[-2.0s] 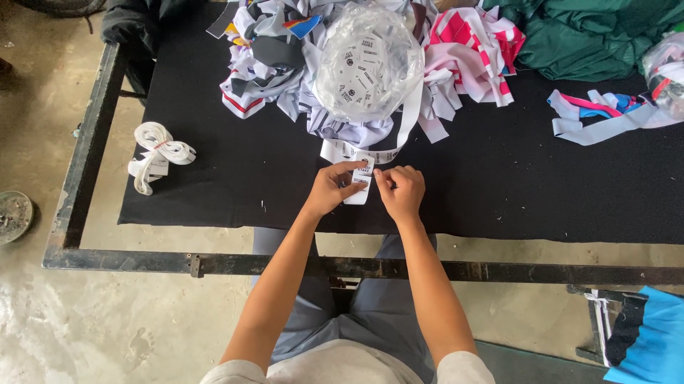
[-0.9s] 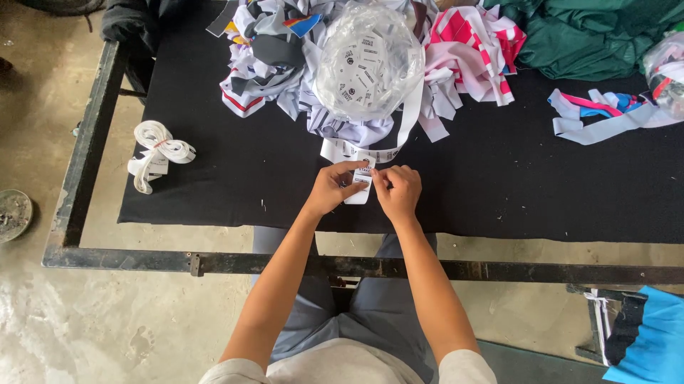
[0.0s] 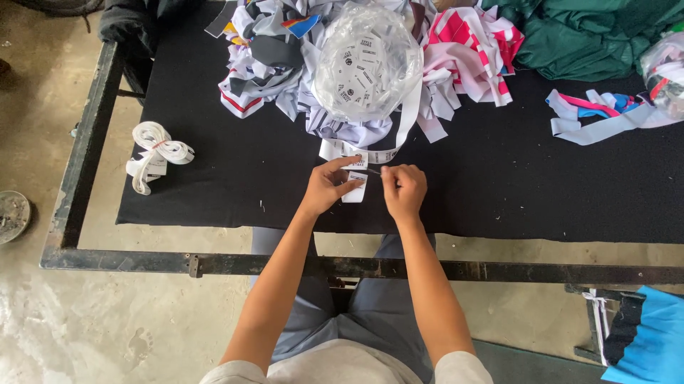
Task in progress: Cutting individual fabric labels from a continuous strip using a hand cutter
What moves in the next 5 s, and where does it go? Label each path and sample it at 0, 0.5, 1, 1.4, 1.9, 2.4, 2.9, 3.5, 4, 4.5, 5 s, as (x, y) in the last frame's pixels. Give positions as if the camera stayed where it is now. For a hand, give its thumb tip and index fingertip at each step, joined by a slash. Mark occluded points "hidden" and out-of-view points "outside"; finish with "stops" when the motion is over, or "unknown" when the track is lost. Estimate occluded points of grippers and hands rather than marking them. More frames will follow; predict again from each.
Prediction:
short white fabric label: (356, 189) (354, 181) (358, 184) (359, 187) (365, 179) (376, 175) (362, 180) (372, 174) (371, 174) (374, 170) (368, 168)
red and green thread snips: (378, 173) (394, 184) (402, 183) stops
left hand: (360, 185)/(359, 160) (361, 178)/(351, 155) (363, 182)/(354, 158) (367, 181)/(358, 156) (365, 183)/(355, 155) (362, 183)/(364, 177) (356, 175)/(358, 171) (356, 168)/(356, 163) (366, 176)/(364, 175) (364, 173)/(362, 172) (362, 171)/(360, 166)
right hand: (384, 166)/(385, 180) (402, 170)/(397, 170) (377, 171)/(375, 175) (374, 174)/(372, 164) (382, 169)/(382, 166) (402, 165)/(404, 159) (372, 173)/(375, 171) (377, 170)/(377, 166) (376, 171)/(373, 169) (382, 169)/(380, 165) (370, 182)/(379, 173)

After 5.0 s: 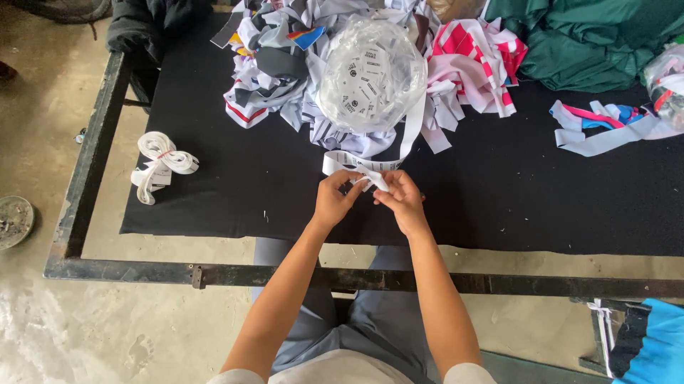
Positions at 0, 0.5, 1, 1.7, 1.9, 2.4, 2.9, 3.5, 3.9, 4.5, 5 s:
long white printed label strip: (379, 165) (379, 165) (379, 165) (357, 168) (382, 165) stops
short white fabric label: (373, 179) (386, 177) (392, 180) (385, 159) (386, 114) (370, 93) (371, 84) stops
left hand: (366, 182)/(364, 177) (365, 183)/(367, 178) (365, 185)/(368, 180) (346, 169)/(348, 162) (346, 168)/(347, 163) (347, 166)/(348, 161) (348, 168)/(346, 160) (352, 175)/(351, 160) (368, 197)/(371, 173) (386, 214)/(370, 165) (381, 210)/(367, 166)
right hand: (374, 193)/(383, 184) (402, 178)/(419, 162) (407, 176)/(419, 159) (413, 151)/(414, 148) (401, 100)/(404, 90) (381, 70)/(374, 66) (371, 92)/(368, 76) (376, 189)/(378, 174) (375, 188)/(374, 172) (365, 201)/(369, 168) (362, 204)/(367, 167)

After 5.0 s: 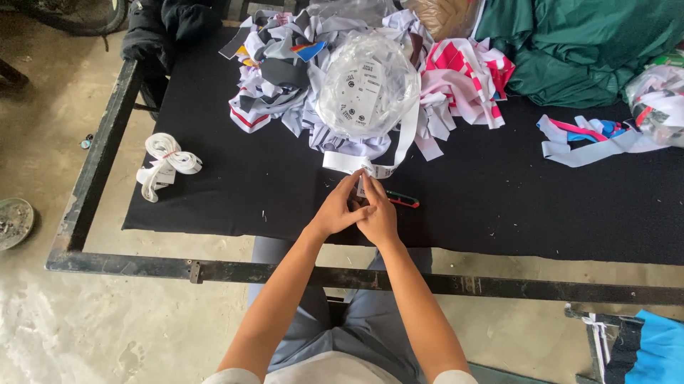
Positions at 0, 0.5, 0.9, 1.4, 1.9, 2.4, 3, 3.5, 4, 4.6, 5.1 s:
long white printed label strip: (378, 171) (378, 171) (377, 172) (377, 173) (376, 173) (368, 173) (346, 197) (318, 201) (348, 200) (358, 192) (383, 181)
left hand: (374, 211)/(362, 169) (373, 208)/(363, 169) (371, 205)/(363, 167) (371, 207)/(362, 173) (371, 208)/(366, 183) (340, 191)/(346, 161) (327, 173)/(325, 169) (323, 164)/(330, 159) (357, 190)/(359, 179) (350, 180)/(352, 164) (352, 194)/(352, 170)
right hand: (356, 206)/(362, 171) (356, 204)/(363, 170) (356, 206)/(359, 175) (353, 205)/(358, 175) (352, 205)/(355, 179) (357, 202)/(354, 198) (395, 197)/(383, 225) (353, 209)/(338, 199) (388, 189)/(370, 171) (383, 188)/(376, 168) (416, 185)/(434, 164)

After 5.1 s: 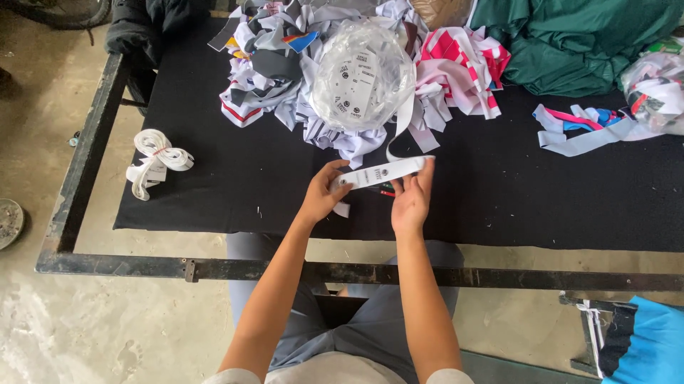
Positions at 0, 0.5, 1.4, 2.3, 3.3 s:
long white printed label strip: (379, 174) (384, 168) (360, 172) (349, 167) (401, 144)
left hand: (349, 188)/(348, 163) (327, 168)/(322, 154) (341, 169)/(333, 153) (346, 175)/(339, 178) (365, 202)/(359, 199)
right hand: (413, 177)/(431, 156) (415, 176)/(433, 157) (350, 197)/(345, 192) (354, 193)/(349, 180) (454, 90)/(452, 66)

